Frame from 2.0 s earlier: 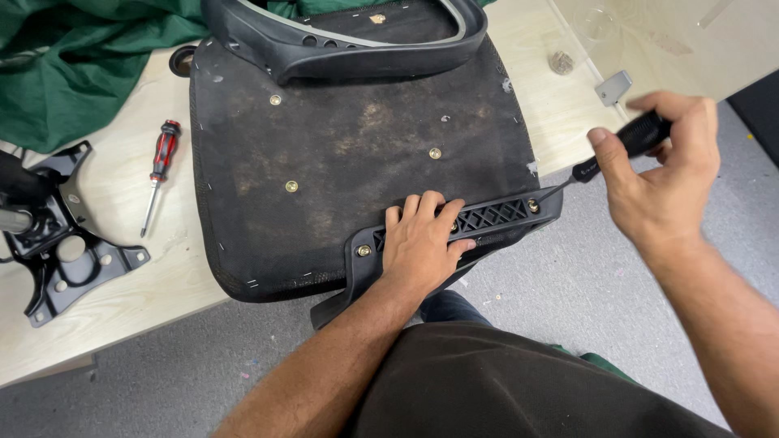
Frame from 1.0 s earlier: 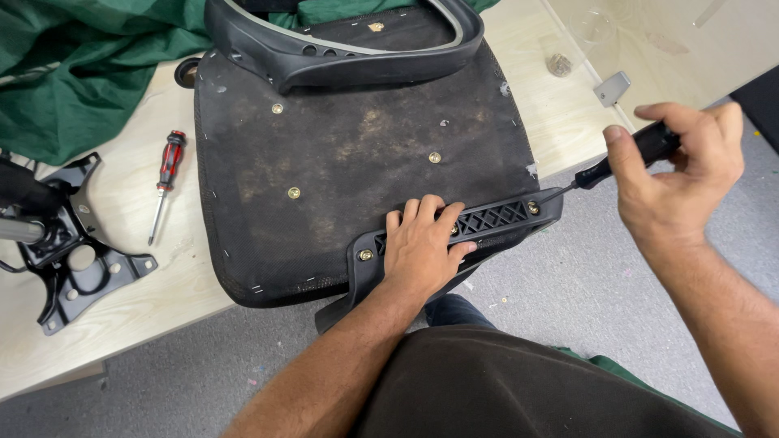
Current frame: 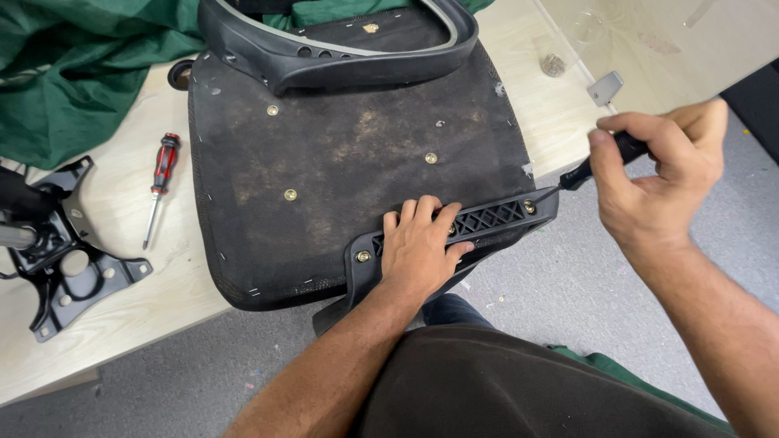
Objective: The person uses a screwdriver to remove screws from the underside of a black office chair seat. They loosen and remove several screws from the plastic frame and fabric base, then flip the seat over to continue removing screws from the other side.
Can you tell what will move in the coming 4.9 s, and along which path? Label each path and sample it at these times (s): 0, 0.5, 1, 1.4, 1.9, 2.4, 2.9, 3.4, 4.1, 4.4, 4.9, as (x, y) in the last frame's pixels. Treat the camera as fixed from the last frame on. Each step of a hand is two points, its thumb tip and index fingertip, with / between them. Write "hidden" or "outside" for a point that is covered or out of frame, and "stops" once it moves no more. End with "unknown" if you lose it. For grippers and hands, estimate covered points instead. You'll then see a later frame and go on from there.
black-handled screwdriver: (584, 172) (597, 157) (589, 162) (590, 166) (590, 169) (593, 167) (591, 159) (604, 162) (579, 175) (583, 183) (580, 172)
left hand: (472, 247)/(457, 207) (469, 246)/(456, 206) (470, 247)/(456, 206) (470, 245)/(456, 206) (471, 246)/(457, 206) (471, 248)/(458, 208) (472, 247)/(458, 207) (482, 246)/(464, 206) (585, 202)/(591, 175) (578, 210)/(572, 191) (572, 201)/(569, 183)
right hand: (591, 133)/(606, 113) (621, 121)/(638, 87) (605, 147)/(618, 103) (587, 157)/(603, 111) (615, 124)/(630, 105) (610, 144)/(629, 104) (609, 136)/(616, 88) (625, 155)/(641, 111) (607, 181)/(592, 138) (590, 199)/(594, 145) (583, 189)/(593, 141)

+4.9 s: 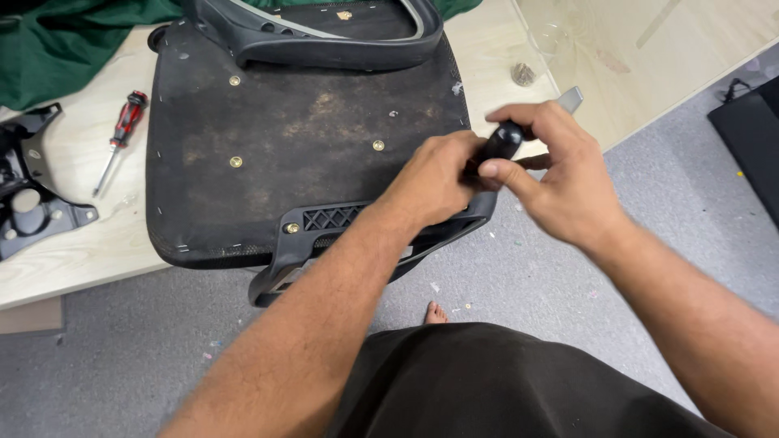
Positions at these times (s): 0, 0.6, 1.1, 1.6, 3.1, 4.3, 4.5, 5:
black-handled screwdriver: (489, 153) (497, 158) (498, 166) (516, 181) (551, 203) (444, 147) (399, 141) (324, 157)
left hand: (487, 185)/(488, 168) (484, 183)/(493, 169) (493, 197)/(491, 165) (447, 234)/(441, 182) (451, 232)/(444, 186) (223, 238)/(151, 230) (215, 237)/(142, 223) (281, 168)/(284, 171)
right hand: (483, 167)/(493, 119) (498, 165)/(501, 122) (500, 174)/(491, 134) (528, 197)/(504, 176) (559, 201)/(567, 202) (442, 169)/(451, 154) (415, 166)/(407, 135) (346, 183)/(341, 155)

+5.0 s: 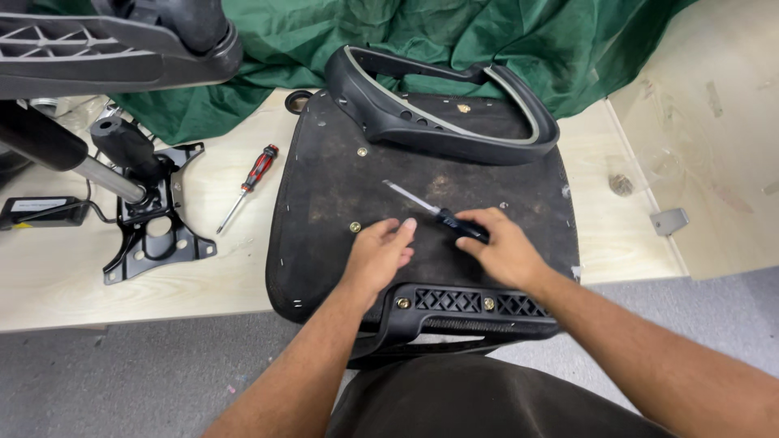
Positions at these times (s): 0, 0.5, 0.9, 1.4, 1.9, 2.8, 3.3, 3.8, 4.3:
black-handled screwdriver: (444, 217) (357, 219) (319, 258) (281, 239) (234, 302) (199, 260) (257, 291) (278, 304) (255, 225)
black chair seat with attached armrest: (424, 204) (424, 204) (424, 204) (424, 204) (424, 204) (418, 200) (430, 197) (442, 210) (461, 209)
black loop armrest with grey trim: (441, 131) (441, 131) (462, 127) (424, 224) (327, 215) (247, 164) (240, 172) (240, 172) (253, 170)
left hand: (410, 220)/(402, 220) (356, 197)/(364, 193) (323, 226)/(323, 229) (260, 186)/(282, 208) (205, 243)/(226, 262) (211, 213)/(221, 242) (293, 255)/(290, 272) (308, 267)/(307, 293) (251, 181)/(268, 195)
right hand: (460, 244)/(458, 218) (499, 165)/(504, 118) (493, 162)/(490, 128) (509, 236)/(482, 204) (407, 188)/(391, 136) (575, 299)/(555, 335) (561, 277)/(534, 292) (564, 270)/(546, 264) (577, 272)/(561, 260)

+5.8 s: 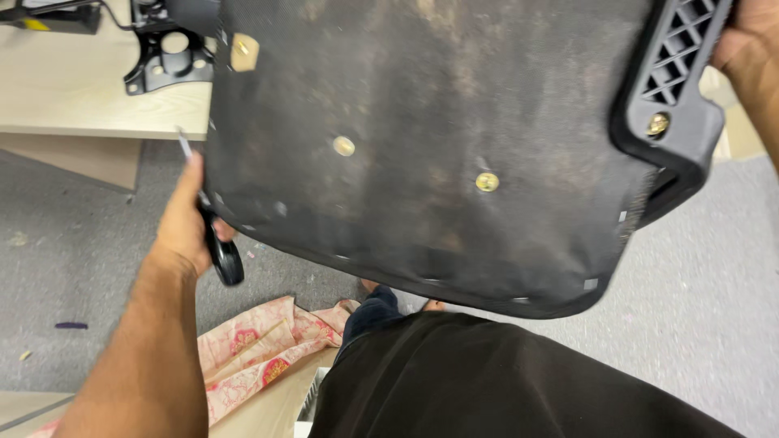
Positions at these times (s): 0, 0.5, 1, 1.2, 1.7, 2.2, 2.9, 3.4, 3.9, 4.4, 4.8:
black-handled screwdriver: (209, 219) (340, 311) (382, 307) (325, 258) (327, 184) (358, 194) (368, 191) (603, 178) (683, 223) (680, 221) (683, 203)
black chair seat with attached armrest: (432, 97) (491, 98) (536, 99) (537, 95) (551, 82) (564, 36) (580, 18) (621, 3) stops
left hand: (195, 158)/(221, 184) (377, 289)/(378, 294) (416, 269)/(412, 273) (333, 202)/(338, 211) (335, 129)/(323, 127) (375, 144)/(361, 143) (384, 139)/(373, 150) (601, 139)/(603, 158) (599, 177)/(609, 164) (601, 175)/(604, 167) (600, 172)/(604, 172)

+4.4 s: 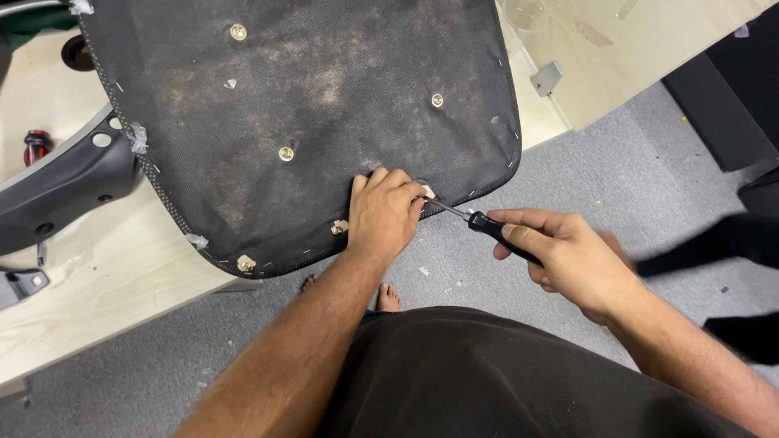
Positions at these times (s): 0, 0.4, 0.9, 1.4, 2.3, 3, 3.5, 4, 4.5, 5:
black-handled screwdriver: (487, 225) (477, 213) (469, 212) (463, 206) (454, 205) (463, 193) (469, 193) (470, 184) (473, 178) (472, 174)
left hand: (423, 201)/(423, 193) (421, 200)/(425, 197) (421, 203)/(423, 201) (429, 210)/(426, 206) (427, 209)/(425, 207) (431, 216)/(428, 199) (431, 236)/(432, 198) (434, 229)/(434, 196) (419, 214)/(437, 201) (419, 213)/(437, 199)
right hand: (505, 230)/(491, 219) (483, 220)/(478, 210) (475, 235)/(460, 203) (458, 230)/(461, 201) (446, 212)/(455, 198) (461, 200)/(463, 185) (471, 202)/(468, 185) (471, 193)/(467, 177) (469, 182)/(470, 167) (466, 174)/(469, 163)

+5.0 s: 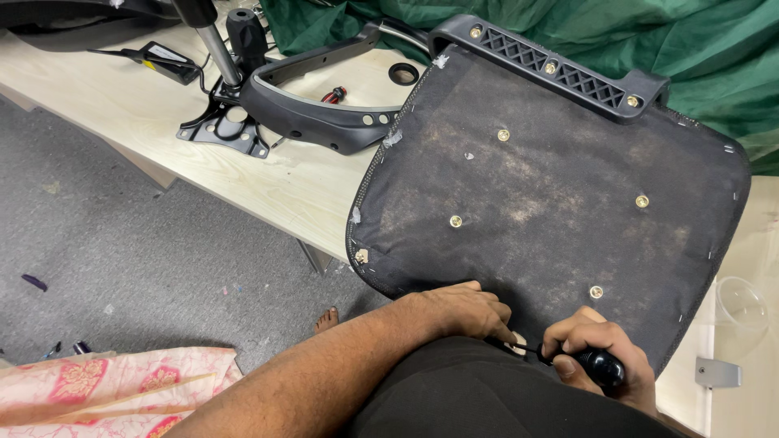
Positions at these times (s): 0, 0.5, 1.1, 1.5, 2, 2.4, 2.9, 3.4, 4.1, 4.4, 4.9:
black-handled screwdriver: (560, 356) (559, 357) (560, 360) (559, 359) (562, 356) (557, 352) (564, 346) (566, 350) (559, 337) (557, 333) (550, 339)
left hand: (490, 341)/(513, 347) (492, 343)/(512, 347) (493, 338)/(513, 343) (494, 342)/(512, 343) (494, 341)/(513, 345) (496, 344)/(514, 345) (498, 345)/(513, 345) (499, 345)/(517, 345) (483, 353)/(513, 343) stops
right hand: (555, 351)/(566, 346) (557, 365)/(567, 345) (580, 381)/(579, 346) (576, 376)/(575, 346) (572, 377)/(599, 336) (584, 380)/(581, 344) (594, 374)/(587, 340) (582, 370)/(572, 341) (575, 352)/(575, 321) (567, 354)/(571, 322) (543, 352)/(554, 325)

